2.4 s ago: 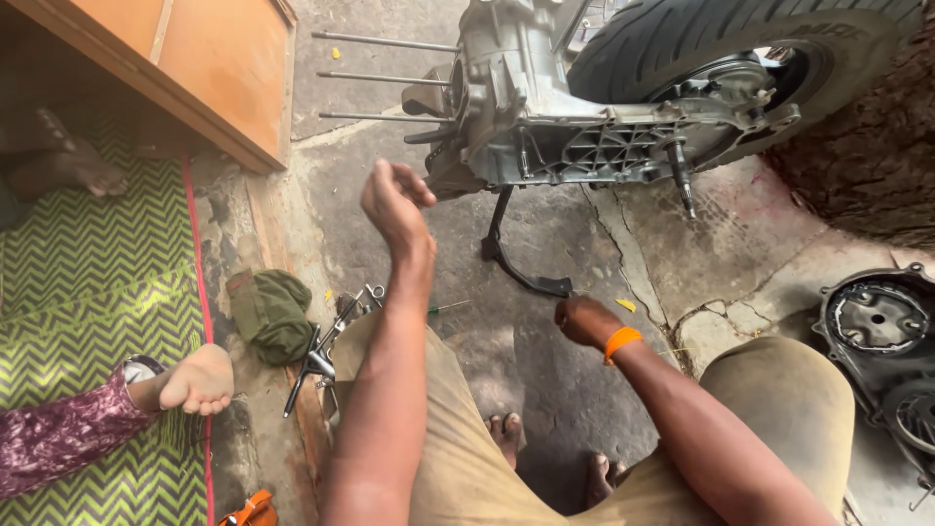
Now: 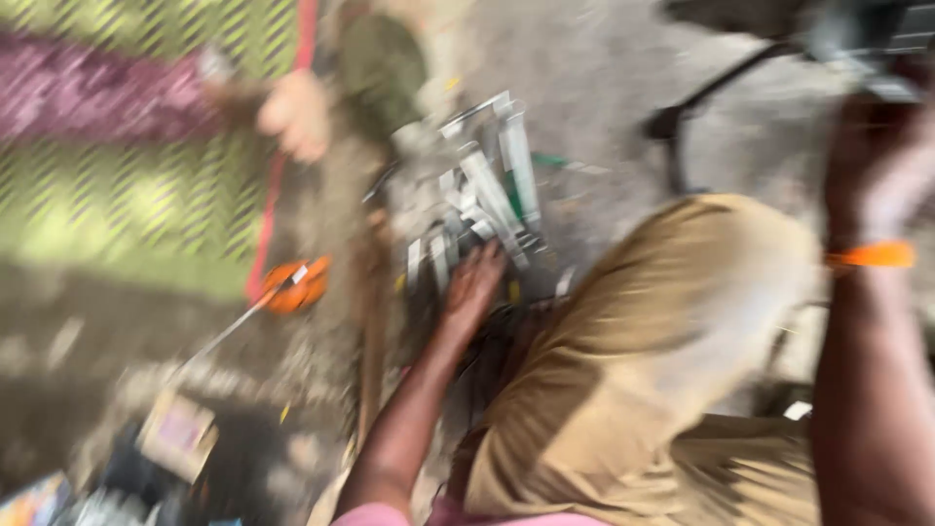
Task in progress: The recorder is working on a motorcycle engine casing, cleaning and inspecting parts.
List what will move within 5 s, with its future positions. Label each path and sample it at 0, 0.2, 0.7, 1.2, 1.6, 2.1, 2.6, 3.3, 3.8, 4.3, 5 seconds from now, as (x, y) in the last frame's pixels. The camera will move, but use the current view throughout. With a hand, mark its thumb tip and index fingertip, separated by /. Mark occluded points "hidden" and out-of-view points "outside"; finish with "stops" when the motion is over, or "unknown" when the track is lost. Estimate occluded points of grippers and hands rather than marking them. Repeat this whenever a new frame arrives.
dark hacksaw blade: hidden hidden (585, 138) outside outside (911, 122) (901, 127) (891, 121) (864, 147) (878, 122) (894, 151)
left hand: (492, 272)/(497, 252) (481, 267)/(491, 262) (611, 162)/(605, 151) outside (858, 92)/(851, 88) (874, 82)/(869, 92) (898, 72)/(888, 78) (890, 73)/(888, 78) (891, 74)/(882, 82) (893, 71)/(890, 81) (899, 77)/(881, 82)

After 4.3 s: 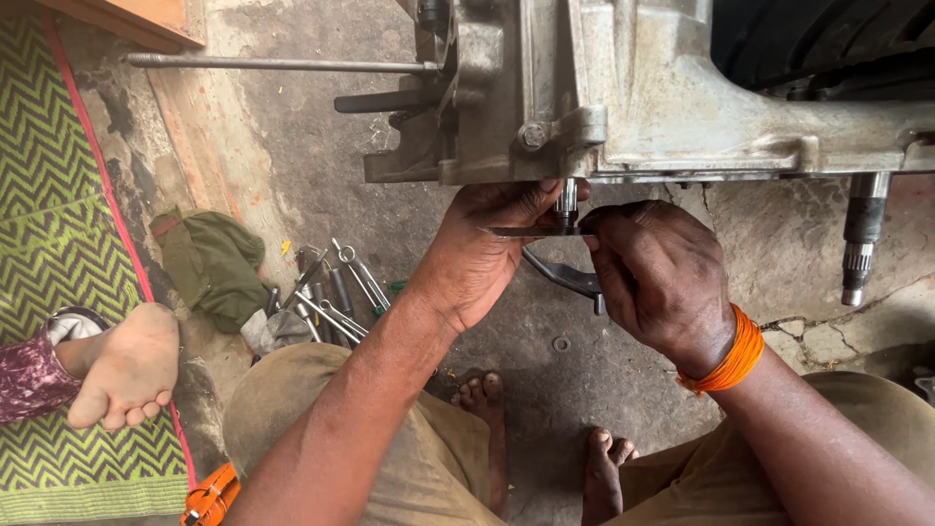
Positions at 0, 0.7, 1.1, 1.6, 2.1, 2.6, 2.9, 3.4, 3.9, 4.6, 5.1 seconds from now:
dark hacksaw blade: (567, 231) (608, 242) (575, 229) (570, 234) (569, 233) (572, 236) (579, 233) (573, 230) (571, 248) (573, 233) (574, 231)
right hand: (594, 240)/(600, 226) (626, 236)/(632, 230) (596, 235)/(601, 226) (598, 243)/(596, 223) (600, 239)/(600, 227) (602, 238)/(606, 230) (601, 235)/(607, 226) (599, 237)/(602, 224) (597, 250)/(600, 242) (599, 239)/(600, 225) (602, 236)/(601, 223)

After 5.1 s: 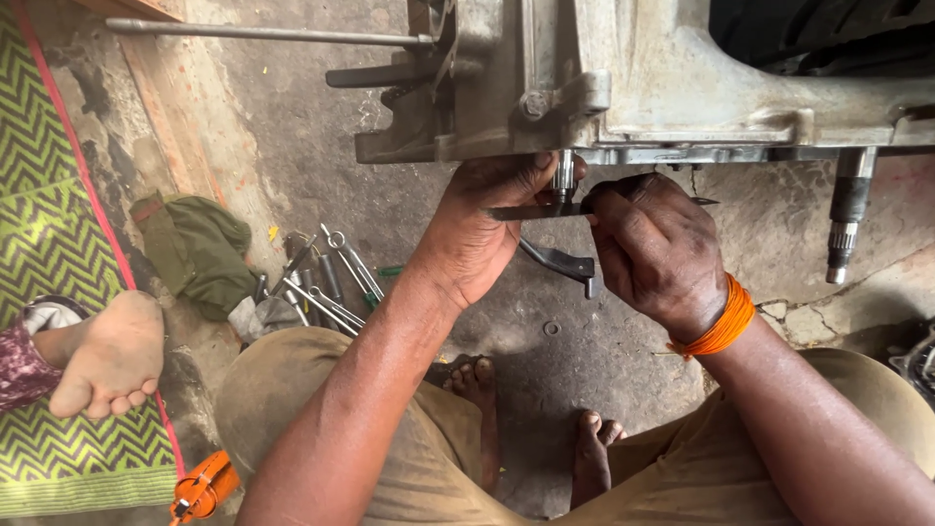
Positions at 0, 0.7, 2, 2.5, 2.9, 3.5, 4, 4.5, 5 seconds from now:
dark hacksaw blade: (570, 210) (570, 211) (592, 201) (588, 201) (573, 207) (569, 197) (573, 200) (568, 203) (563, 199)
left hand: (541, 164)/(561, 170) (545, 164)/(564, 178) (538, 165)/(592, 150) (524, 182)/(567, 142) (435, 197)/(436, 169) (498, 154)/(488, 92) (494, 155)/(495, 97) (494, 156)/(492, 97) (465, 160)/(480, 107)
right hand: (598, 216)/(597, 200) (597, 212)/(598, 201) (596, 210)/(602, 205) (588, 209)/(595, 202) (585, 211)/(589, 206) (581, 203)/(585, 200) stops

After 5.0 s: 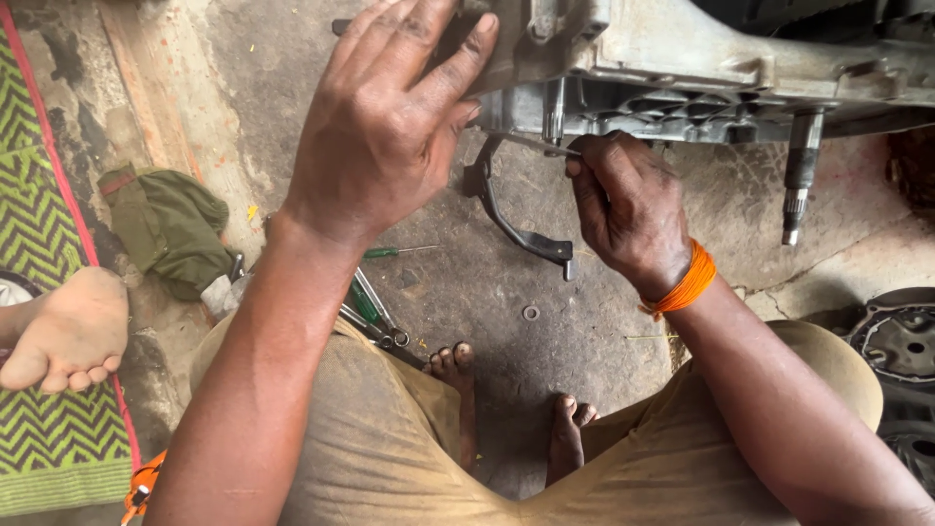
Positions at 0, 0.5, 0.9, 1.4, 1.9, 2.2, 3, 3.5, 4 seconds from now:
dark hacksaw blade: (561, 150) (559, 152) (556, 151) (538, 146) (550, 142) (549, 142) (558, 139) (549, 147) (559, 156)
left hand: (471, 101)/(493, 36) (467, 99)/(492, 34) (464, 104)/(482, 33) (458, 99)/(470, 47) (452, 94)/(466, 43) (454, 95)/(465, 41) (452, 102)/(458, 56) stops
right hand: (575, 160)/(579, 155) (575, 163)/(576, 154) (578, 159)/(581, 156) (575, 160)/(532, 132) (596, 158)/(561, 133) (599, 163)/(558, 131) (607, 152)/(570, 131) (592, 161)/(561, 139) (589, 166)/(554, 152)

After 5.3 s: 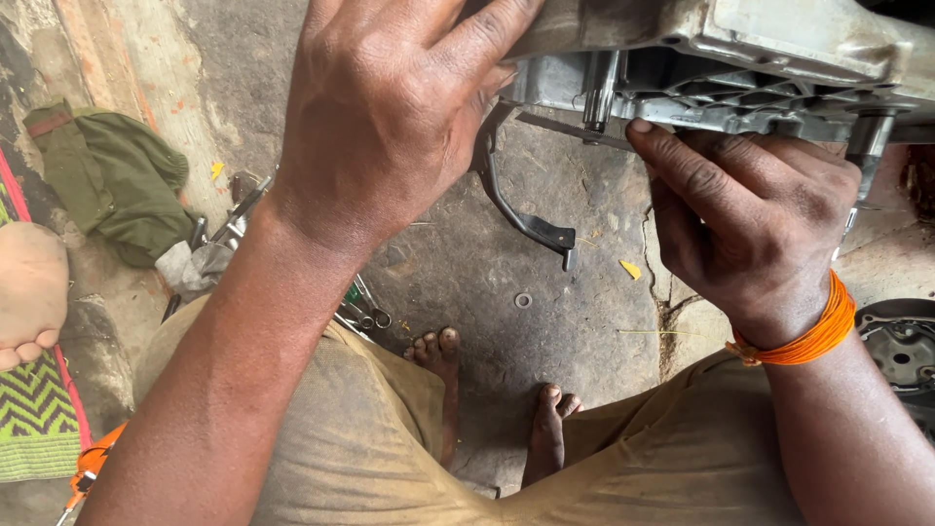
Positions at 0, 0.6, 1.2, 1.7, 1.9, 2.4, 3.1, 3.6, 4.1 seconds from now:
dark hacksaw blade: (614, 142) (601, 140) (600, 150) (632, 188) (632, 200) (653, 159) (722, 141) (655, 122) (626, 117)
left hand: (495, 62)/(527, 2) (478, 62)/outside (492, 72)/(524, 2) (501, 65)/outside (503, 36)/outside (526, 64)/outside (563, 208)/(524, 170) (607, 187)/(604, 169) (586, 144)/(599, 155)
right hand: (665, 158)/(638, 131) (664, 150)/(607, 129) (654, 167)/(613, 148) (658, 195)/(662, 186) (660, 212)/(653, 201) (671, 188)/(678, 182) (729, 188)/(733, 166) (662, 162)/(658, 140) (651, 153)/(644, 113)

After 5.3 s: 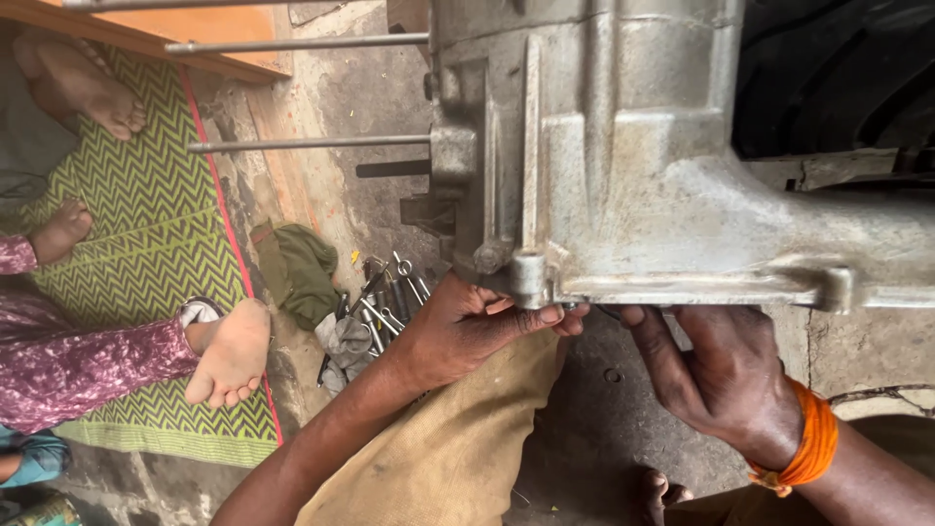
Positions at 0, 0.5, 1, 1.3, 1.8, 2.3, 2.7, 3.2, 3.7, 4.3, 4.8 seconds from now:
dark hacksaw blade: (611, 311) (601, 307) (591, 303) (582, 300) (584, 314) (661, 327) (663, 331) (662, 335) (666, 339) (632, 337) (643, 335)
left hand: (550, 314)/(570, 289) (542, 324)/(565, 299) (550, 319)/(567, 307) (550, 317)/(569, 307) (558, 322)/(570, 307) (526, 317)/(513, 291) (524, 314)/(519, 325) (559, 347)/(551, 335) (539, 342)/(540, 355) (536, 345)/(533, 319) (509, 353)/(489, 332)
right hand: (636, 315)/(642, 303) (631, 313)/(632, 291) (621, 322)/(618, 299) (611, 324)/(610, 294) (607, 329)/(616, 307) (621, 336)/(631, 333) (629, 341)/(630, 328) (635, 342)/(634, 327) (638, 345)/(635, 334) (625, 348)/(618, 323) (686, 362)/(688, 329)

